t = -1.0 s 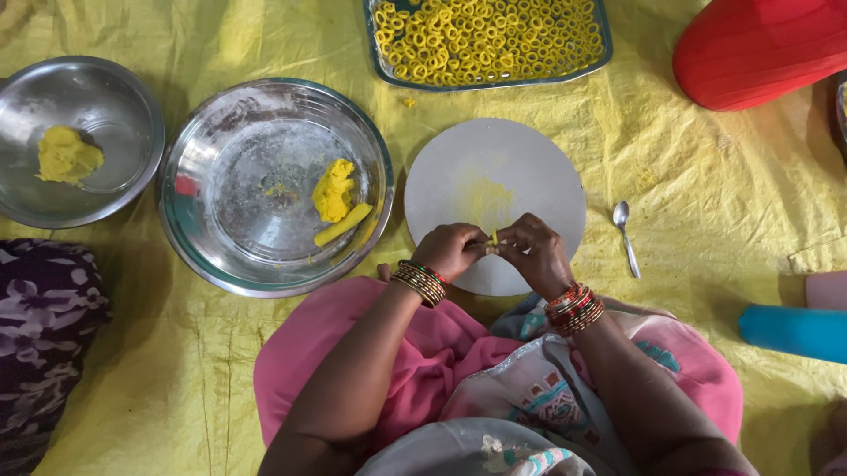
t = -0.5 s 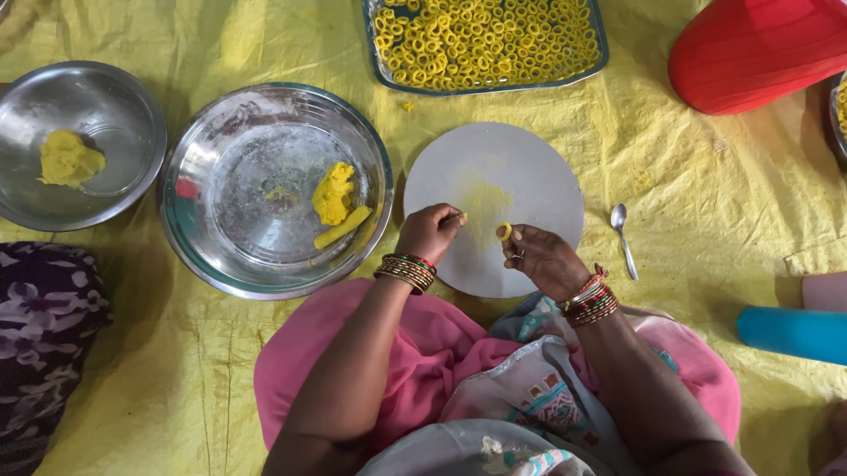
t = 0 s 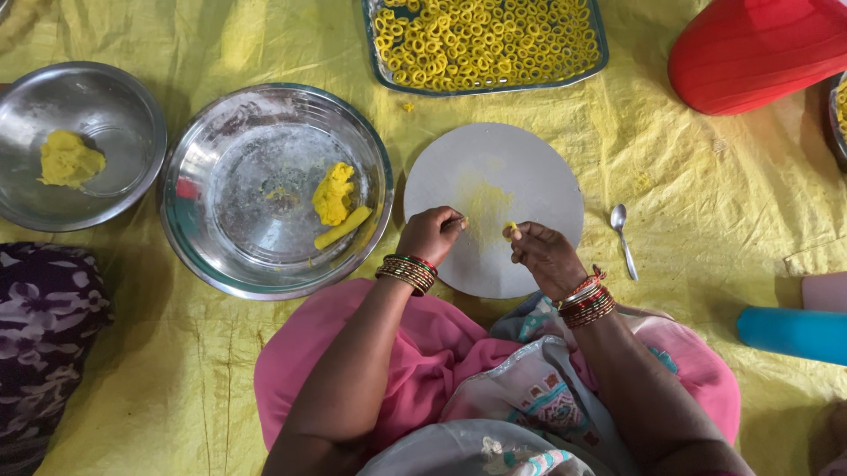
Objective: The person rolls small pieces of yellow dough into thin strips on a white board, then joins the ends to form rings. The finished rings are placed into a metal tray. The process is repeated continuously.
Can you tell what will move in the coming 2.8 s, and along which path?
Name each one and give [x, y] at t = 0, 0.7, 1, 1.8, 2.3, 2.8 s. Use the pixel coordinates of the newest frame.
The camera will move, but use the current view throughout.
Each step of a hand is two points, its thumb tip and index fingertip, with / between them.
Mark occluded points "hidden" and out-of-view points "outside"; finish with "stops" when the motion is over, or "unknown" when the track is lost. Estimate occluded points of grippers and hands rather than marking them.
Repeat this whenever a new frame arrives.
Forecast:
small yellow dough ring: [512, 229] [511, 224] [509, 226] [521, 245] hidden hidden
left hand: [465, 222]/[461, 221] [465, 223]/[462, 222] [466, 224]/[461, 223] [463, 225]/[458, 226] [456, 221]/[461, 217] [485, 231]/[475, 218]
right hand: [516, 235]/[511, 235] [525, 227]/[520, 228] [526, 226]/[514, 228] [522, 246]/[525, 242] [507, 174]/[508, 158] [484, 227]/[478, 225]

